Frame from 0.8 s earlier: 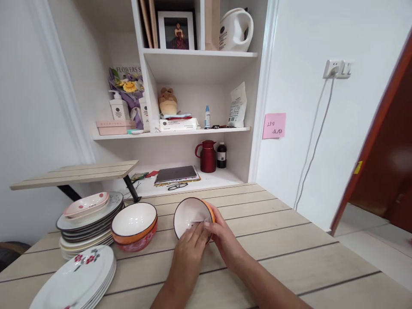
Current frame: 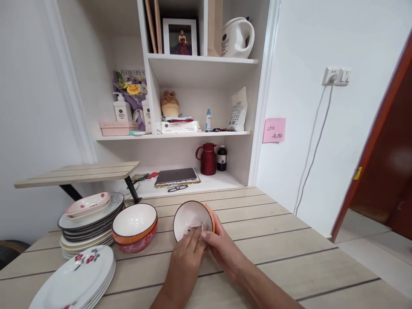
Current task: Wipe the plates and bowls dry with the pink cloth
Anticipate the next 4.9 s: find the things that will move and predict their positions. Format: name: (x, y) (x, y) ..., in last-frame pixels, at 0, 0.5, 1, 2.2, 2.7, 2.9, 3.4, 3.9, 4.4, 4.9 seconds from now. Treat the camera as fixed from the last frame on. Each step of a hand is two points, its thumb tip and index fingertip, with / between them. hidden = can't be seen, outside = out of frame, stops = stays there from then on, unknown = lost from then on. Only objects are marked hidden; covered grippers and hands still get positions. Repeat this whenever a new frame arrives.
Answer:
orange bowl with white inside: (194, 222) (206, 230) (193, 224) (215, 220) (199, 224) (194, 225) (192, 227) (198, 230) stops
pale pink cloth: (195, 228) (215, 234) (198, 229) (213, 224) (196, 232) (189, 231) (188, 233) (191, 239) (191, 243) (193, 247)
left hand: (202, 244)/(207, 230) (212, 253)/(224, 242) (202, 245)/(208, 229) (200, 240)/(184, 217) (186, 234)/(191, 217) (177, 226)/(187, 216) (178, 225)/(185, 217) (183, 228)/(189, 218) (181, 230)/(189, 225) (183, 231)/(185, 218)
right hand: (203, 234)/(203, 208) (218, 225)/(211, 209) (201, 238)/(203, 208) (221, 221)/(213, 218) (205, 229)/(197, 226) (199, 231)/(206, 214) (201, 240)/(197, 219) (195, 268)/(186, 224) (203, 263)/(190, 251) (202, 259)/(188, 257)

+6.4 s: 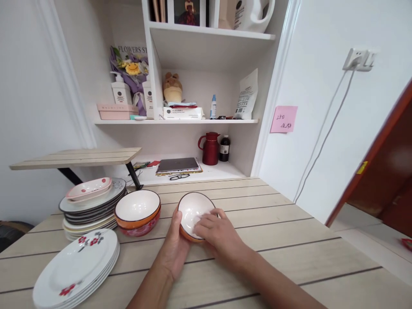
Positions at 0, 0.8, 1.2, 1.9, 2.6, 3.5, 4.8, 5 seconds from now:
orange bowl with white inside: (196, 217) (198, 220) (196, 217) (197, 220) (197, 220) (204, 210) (203, 219) (198, 220)
left hand: (182, 210)/(190, 202) (184, 214)/(186, 203) (187, 214)/(179, 200) (181, 212)/(187, 204) (186, 215)/(183, 201) unknown
right hand: (206, 238)/(199, 240) (205, 237)/(198, 244) (201, 241)/(193, 238) (210, 232)/(200, 243) (198, 244)/(188, 243) (201, 230)/(199, 234) (200, 247)/(188, 238) (205, 238)/(200, 245)

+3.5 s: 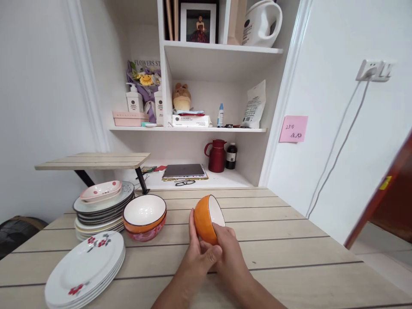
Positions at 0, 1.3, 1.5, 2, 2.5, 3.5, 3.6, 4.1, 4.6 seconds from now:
orange bowl with white inside: (209, 219) (208, 229) (203, 229) (202, 228) (203, 227) (208, 214) (207, 217) (194, 226) (200, 226)
pale pink cloth: hidden (199, 241) (204, 242) (197, 242) hidden hidden hidden (198, 232) (200, 235)
right hand: (205, 239)/(204, 244) (204, 257)/(193, 247) (210, 248)/(205, 255) (204, 253)/(197, 253) (204, 255)/(192, 251) (209, 236)/(201, 230) (208, 239)/(199, 237) (200, 246)/(192, 248) (208, 244)/(193, 242)

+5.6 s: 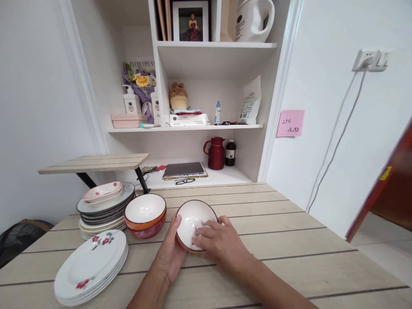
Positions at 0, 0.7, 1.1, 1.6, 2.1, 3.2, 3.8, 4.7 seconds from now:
orange bowl with white inside: (196, 226) (197, 222) (195, 226) (203, 224) (199, 225) (199, 230) (202, 218) (198, 223)
left hand: (183, 217)/(189, 209) (185, 217)/(186, 206) (176, 214)/(179, 204) (202, 230)/(189, 208) (186, 219)/(194, 214) (187, 224)/(187, 209) (201, 225)/(187, 206) (188, 220)/(196, 215)
right hand: (200, 248)/(194, 246) (204, 244)/(195, 241) (197, 246)/(190, 243) (200, 244)/(200, 250) (205, 250)/(192, 244) (207, 243)/(200, 246) (205, 236)/(202, 234) (211, 233)/(202, 240)

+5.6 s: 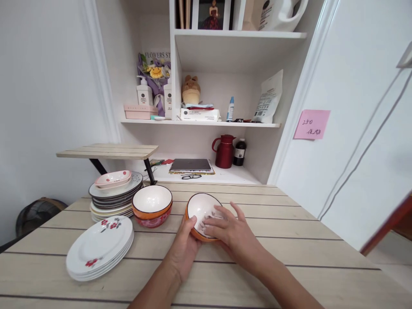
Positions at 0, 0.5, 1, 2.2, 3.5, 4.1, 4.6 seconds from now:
orange bowl with white inside: (204, 217) (206, 219) (205, 225) (210, 211) (207, 218) (203, 218) (205, 221)
pale pink cloth: (208, 224) (204, 226) (203, 230) hidden (201, 224) (208, 228) (205, 234)
left hand: (196, 216)/(201, 207) (190, 211)/(194, 202) (192, 214)/(200, 211) unknown
right hand: (215, 234)/(203, 235) (208, 239)/(198, 231) (203, 250)/(199, 247) (209, 228)/(205, 222) (206, 238)/(190, 230) (218, 230)/(205, 229) (220, 240)/(200, 231)

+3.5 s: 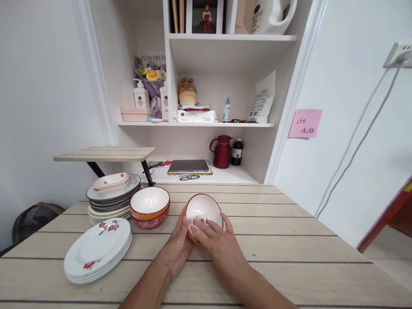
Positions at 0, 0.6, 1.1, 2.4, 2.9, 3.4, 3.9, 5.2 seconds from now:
orange bowl with white inside: (203, 218) (200, 218) (202, 221) (203, 218) (200, 219) (202, 217) (201, 223) (197, 226)
pale pink cloth: (198, 224) (205, 227) (202, 234) (202, 223) (205, 228) (204, 230) (203, 232) (201, 233)
left hand: (185, 215)/(199, 210) (191, 214)/(198, 208) (188, 214)/(201, 211) (191, 217)/(195, 203) (190, 215)/(191, 203) (195, 218)/(185, 200) (191, 218)/(192, 205) (183, 211)/(189, 204)
right hand: (203, 238)/(187, 230) (214, 230)/(202, 229) (216, 239)/(197, 231) (205, 242)/(190, 228) (213, 239)/(199, 240) (205, 240)/(197, 234) (210, 248)/(195, 240) (211, 242)/(195, 241)

